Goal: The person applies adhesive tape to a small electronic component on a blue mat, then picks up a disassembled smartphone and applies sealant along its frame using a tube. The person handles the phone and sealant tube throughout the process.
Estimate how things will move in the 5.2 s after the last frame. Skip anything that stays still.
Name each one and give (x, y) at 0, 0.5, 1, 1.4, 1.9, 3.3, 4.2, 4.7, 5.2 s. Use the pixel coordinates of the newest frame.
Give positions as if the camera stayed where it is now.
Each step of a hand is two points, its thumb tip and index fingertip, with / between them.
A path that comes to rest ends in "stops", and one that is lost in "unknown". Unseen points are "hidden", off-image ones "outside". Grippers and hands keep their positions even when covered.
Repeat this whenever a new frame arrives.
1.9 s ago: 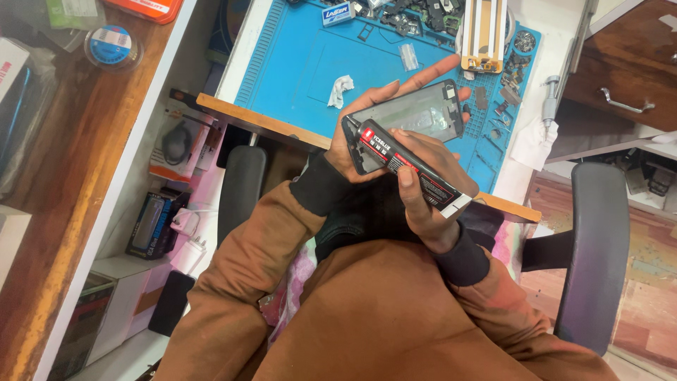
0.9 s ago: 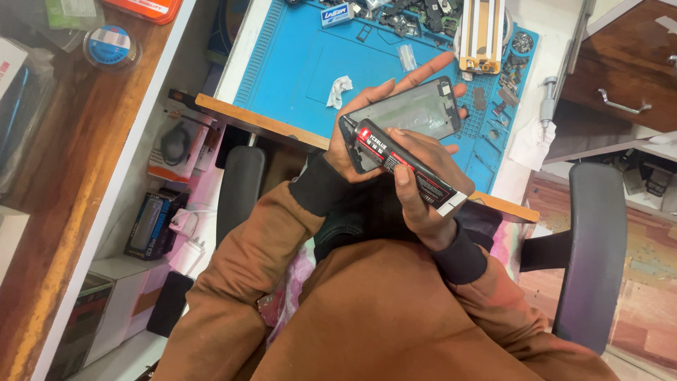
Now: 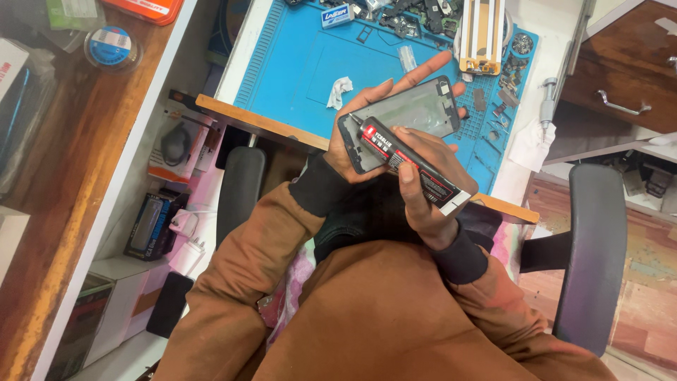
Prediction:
black and red sealant tube: (413, 164) (413, 164) (418, 163) (422, 160) (417, 161) (426, 158) (429, 156) (436, 154) (445, 149)
left hand: (385, 80)/(439, 61) (384, 81)/(439, 61) (385, 80)/(441, 59) (384, 80)/(440, 59) (384, 80)/(441, 59) (384, 76)/(439, 57) (381, 70)/(441, 57) (373, 63)/(436, 56) (372, 63)/(436, 54)
right hand: (404, 162)/(405, 132) (405, 161)/(405, 131) (408, 160)/(409, 129) (413, 155)/(412, 126) (410, 158)/(410, 128) (421, 152)/(419, 125) (426, 151)/(423, 125) (430, 148)/(429, 121) (440, 144)/(438, 117)

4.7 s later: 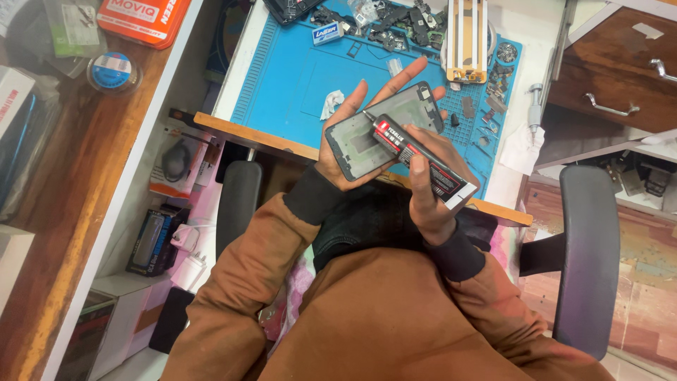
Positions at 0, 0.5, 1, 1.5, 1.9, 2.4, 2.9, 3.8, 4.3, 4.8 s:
black and red sealant tube: (423, 161) (432, 156) (427, 160) (428, 158) (432, 156) (433, 156) (438, 154) (428, 160) (433, 157) (440, 156)
right hand: (416, 155)/(415, 129) (426, 151)/(423, 126) (421, 154)/(419, 129) (425, 152)/(423, 125) (428, 149)/(426, 124) (429, 150)/(427, 125) (433, 147)/(431, 121) (426, 155)/(423, 128) (430, 151)/(428, 125) (435, 149)/(434, 124)

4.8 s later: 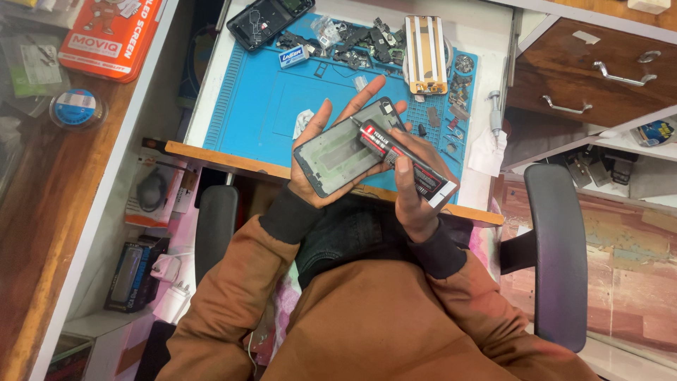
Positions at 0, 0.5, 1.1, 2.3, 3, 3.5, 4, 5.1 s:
black and red sealant tube: (406, 163) (409, 161) (412, 162) (419, 157) (419, 155) (420, 153) (426, 150) (428, 149)
right hand: (401, 157)/(398, 132) (404, 154)/(402, 131) (409, 154)/(406, 132) (414, 149)/(412, 126) (414, 148)/(414, 125) (416, 146)/(415, 125) (424, 144)/(420, 122) (427, 143)/(424, 123)

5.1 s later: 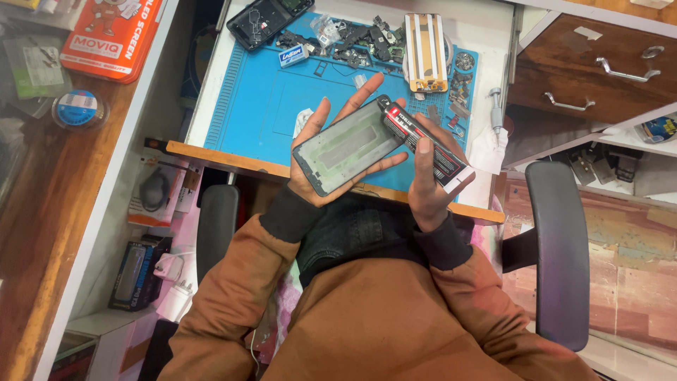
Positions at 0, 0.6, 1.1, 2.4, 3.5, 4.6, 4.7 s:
black and red sealant tube: (426, 146) (427, 145) (424, 148) (431, 144) (434, 144) (468, 135) (457, 126)
left hand: (320, 95)/(378, 77) (320, 95)/(378, 76) (319, 94)/(377, 77) (322, 96)/(377, 74) (325, 97)/(379, 76) (336, 128)/(335, 66) (346, 140)/(315, 74)
right hand: (425, 140)/(421, 119) (424, 139)/(422, 119) (421, 142)/(419, 120) (429, 139)/(429, 117) (432, 138)/(432, 117) (484, 133)/(463, 112) (480, 129)/(459, 112)

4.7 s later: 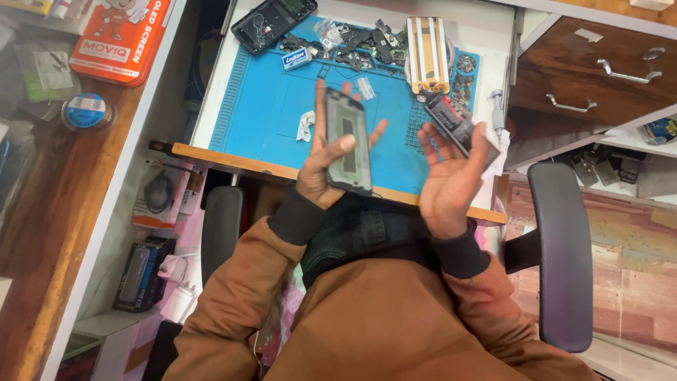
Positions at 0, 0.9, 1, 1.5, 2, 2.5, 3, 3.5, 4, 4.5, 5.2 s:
disassembled smartphone frame: (348, 142) (352, 153) (354, 153) (359, 154) stops
black and red sealant tube: (460, 130) (436, 148) (427, 143) (386, 157) (387, 159) (382, 161) (387, 159) (387, 160) (396, 157) (391, 161) (397, 159)
left hand: (351, 143)/(321, 77) (283, 113)/(333, 79) (286, 113)/(338, 79) (296, 114)/(357, 84) (296, 115)/(356, 87) (297, 116)/(356, 88) stops
right hand: (483, 134)/(462, 116) (451, 147)/(434, 121) (436, 143)/(420, 119) (375, 153)/(375, 125) (377, 155)/(377, 128) (372, 157)/(374, 130) (378, 154)/(378, 129) (381, 157)/(380, 130) (387, 152)/(386, 127) stops

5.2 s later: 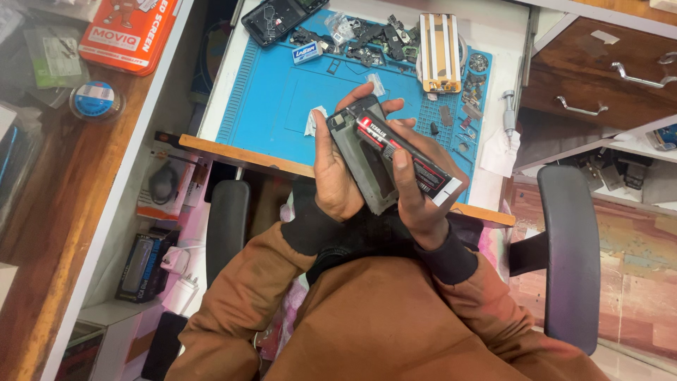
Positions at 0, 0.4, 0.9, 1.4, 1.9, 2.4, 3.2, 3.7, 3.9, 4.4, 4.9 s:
black and red sealant tube: (406, 157) (409, 156) (411, 156) (410, 157) (411, 155) (415, 155) (418, 154) (416, 155) (421, 153) stops
right hand: (399, 151)/(399, 125) (401, 150)/(401, 125) (403, 150)/(405, 125) (405, 151)/(405, 127) (403, 149)/(403, 124) (409, 147)/(411, 122) (412, 145)/(413, 121) (413, 147)/(413, 121) (416, 145)/(416, 121) (418, 144)/(419, 119) (420, 145)/(421, 118)

